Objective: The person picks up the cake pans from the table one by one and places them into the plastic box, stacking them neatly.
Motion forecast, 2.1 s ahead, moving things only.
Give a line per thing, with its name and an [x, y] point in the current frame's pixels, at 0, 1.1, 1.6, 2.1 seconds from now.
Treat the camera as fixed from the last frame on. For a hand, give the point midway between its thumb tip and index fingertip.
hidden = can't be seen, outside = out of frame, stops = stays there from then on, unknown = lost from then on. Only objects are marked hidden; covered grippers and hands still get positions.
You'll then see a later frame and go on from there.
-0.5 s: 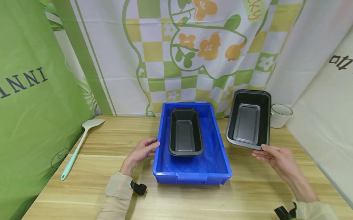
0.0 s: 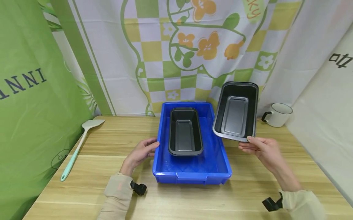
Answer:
black rectangular loaf cake pan: [236, 111] [200, 114] [189, 124] [186, 128]
right hand: [246, 139] [217, 140] [205, 142] [201, 144]

